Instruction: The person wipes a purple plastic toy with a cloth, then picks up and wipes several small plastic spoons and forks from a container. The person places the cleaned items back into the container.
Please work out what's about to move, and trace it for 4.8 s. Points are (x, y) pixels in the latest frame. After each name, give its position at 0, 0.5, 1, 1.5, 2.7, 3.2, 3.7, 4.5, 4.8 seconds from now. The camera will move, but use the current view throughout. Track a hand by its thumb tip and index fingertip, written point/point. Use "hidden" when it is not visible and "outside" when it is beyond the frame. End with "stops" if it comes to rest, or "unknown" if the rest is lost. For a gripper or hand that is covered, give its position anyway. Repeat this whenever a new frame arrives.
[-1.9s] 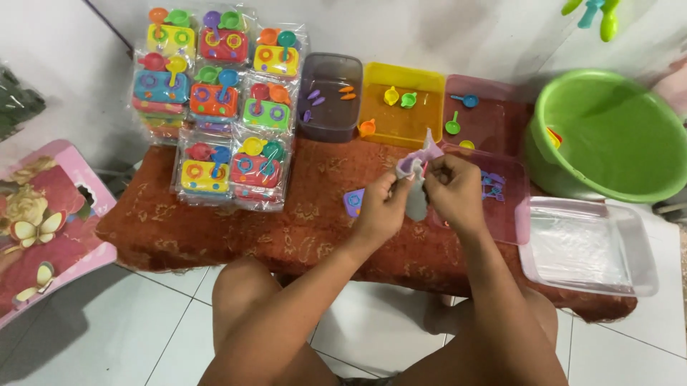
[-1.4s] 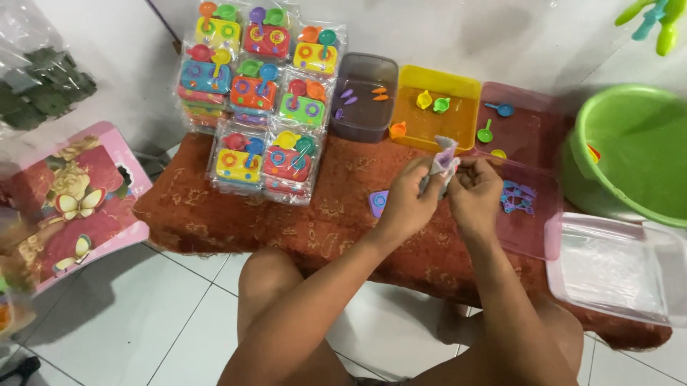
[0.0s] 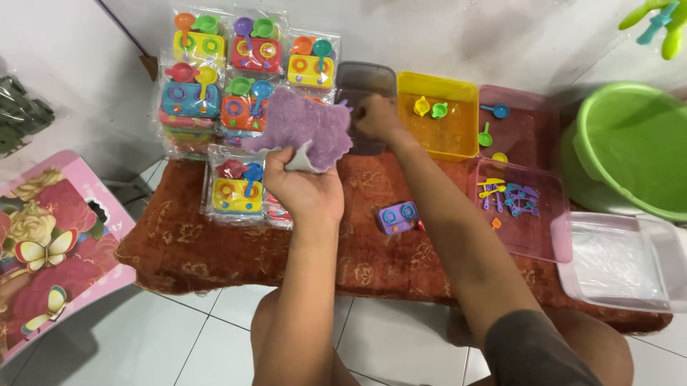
purple and white cloth: (304, 129) (287, 134) (285, 135) (292, 137) (456, 214) (442, 237) (446, 236) (454, 241) (453, 240)
small purple toy eggplant: hidden hidden hidden (355, 115) hidden hidden (477, 230) hidden hidden
left hand: (288, 145)/(284, 140) (272, 150)/(265, 145) (273, 148)/(267, 143) (279, 146)/(275, 138) (453, 211)/(456, 217) (442, 238)/(447, 229) (442, 235)/(448, 226) (447, 242)/(456, 237) (444, 242)/(458, 238)
right hand: (356, 122)/(358, 120) (361, 121)/(363, 123) (345, 131)/(342, 134) (365, 111)/(356, 105) (485, 237)/(472, 232) (473, 262)/(464, 248) (487, 253)/(475, 239) (484, 255)/(476, 241) (489, 259)/(476, 248)

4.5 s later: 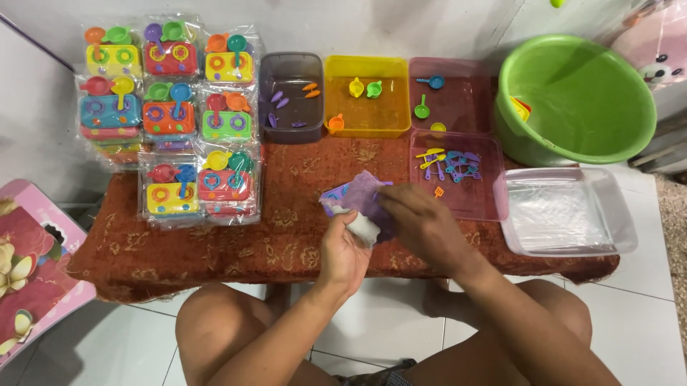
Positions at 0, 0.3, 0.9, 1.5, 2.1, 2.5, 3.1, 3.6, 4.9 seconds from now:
purple and white cloth: (364, 204) (366, 204) (372, 197) (366, 196) (365, 197) (368, 195) (367, 193) (365, 200) (193, 166)
left hand: (355, 206)/(367, 200) (356, 207)/(373, 201) (355, 210)/(371, 204) (353, 205)/(374, 201) (356, 203)/(378, 197) (354, 205)/(372, 205) (358, 208)/(373, 205) (357, 206)/(373, 206) (205, 196)/(187, 188)
right hand: (388, 213)/(377, 201) (387, 215)/(373, 206) (379, 220)/(372, 218) (379, 218)/(370, 216) (387, 217)/(374, 207) (379, 222)/(369, 215) (378, 225)/(368, 220) (386, 206)/(382, 205) (304, 97)/(302, 95)

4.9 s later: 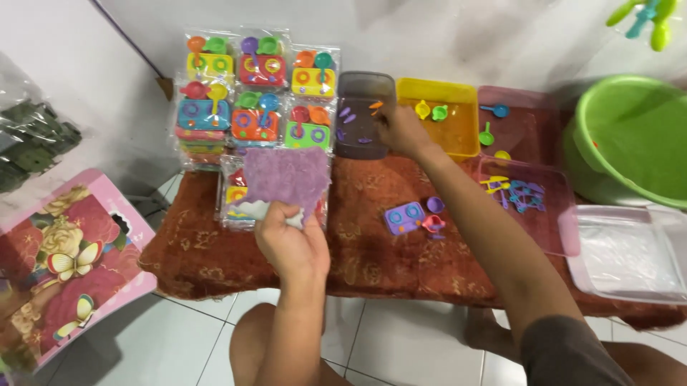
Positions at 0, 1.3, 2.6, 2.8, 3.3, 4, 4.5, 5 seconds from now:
purple and white cloth: (284, 182) (335, 193) (430, 196) (434, 197) (435, 195) (434, 205) (431, 198) (429, 203)
pair of orange toy carrots: (377, 107) (380, 117) hidden hidden (471, 207) (475, 198) (455, 216) (465, 200)
left hand: (294, 213)/(274, 202) (325, 203)/(334, 202) (422, 197)/(426, 201) (424, 194)/(428, 192) (427, 197)/(433, 197) (425, 199)/(428, 197) (409, 207)/(411, 202) (418, 201)/(422, 198)
right hand: (380, 124)/(377, 123) (389, 115)/(392, 113) (448, 221)/(435, 220) (461, 216)/(447, 206) (472, 217)/(453, 213) (474, 204)/(459, 204) (463, 227)/(443, 228) (471, 211)/(455, 211)

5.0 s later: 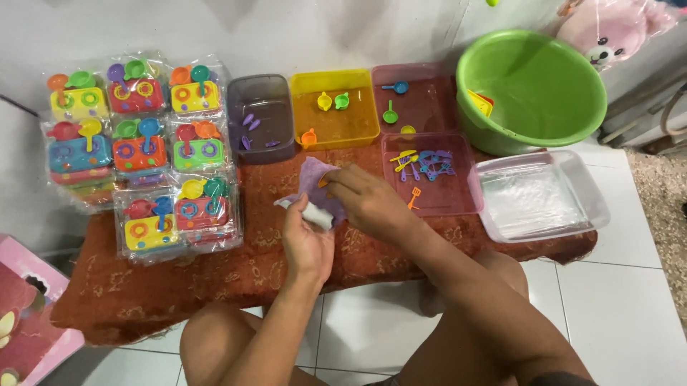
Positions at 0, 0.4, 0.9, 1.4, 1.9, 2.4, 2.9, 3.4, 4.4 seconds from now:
purple and white cloth: (317, 191) (320, 185) (314, 192) (300, 186) (287, 183) (297, 181) (322, 187) (341, 193) (384, 245)
pair of orange toy carrots: (323, 182) (311, 198) (324, 179) (327, 202) (329, 223) (329, 223) (329, 223) hidden hidden
purple toy spoons and forks: hidden hidden hidden hidden hidden hidden hidden (394, 150) (378, 243)
left hand: (303, 192)/(312, 187) (299, 195)/(307, 193) (305, 193)/(310, 188) (291, 188)/(294, 191) (284, 184)/(277, 184) (298, 181)/(292, 187) (308, 177)/(310, 180) (331, 180)/(329, 189) (366, 236)/(362, 230)
right hand: (338, 192)/(327, 194) (330, 207)/(316, 210) (335, 185)/(328, 188) (346, 181)/(345, 179) (404, 158)/(404, 154) (437, 175)/(436, 169) (434, 179)/(432, 175) (406, 162)/(402, 148) (384, 246)/(377, 236)

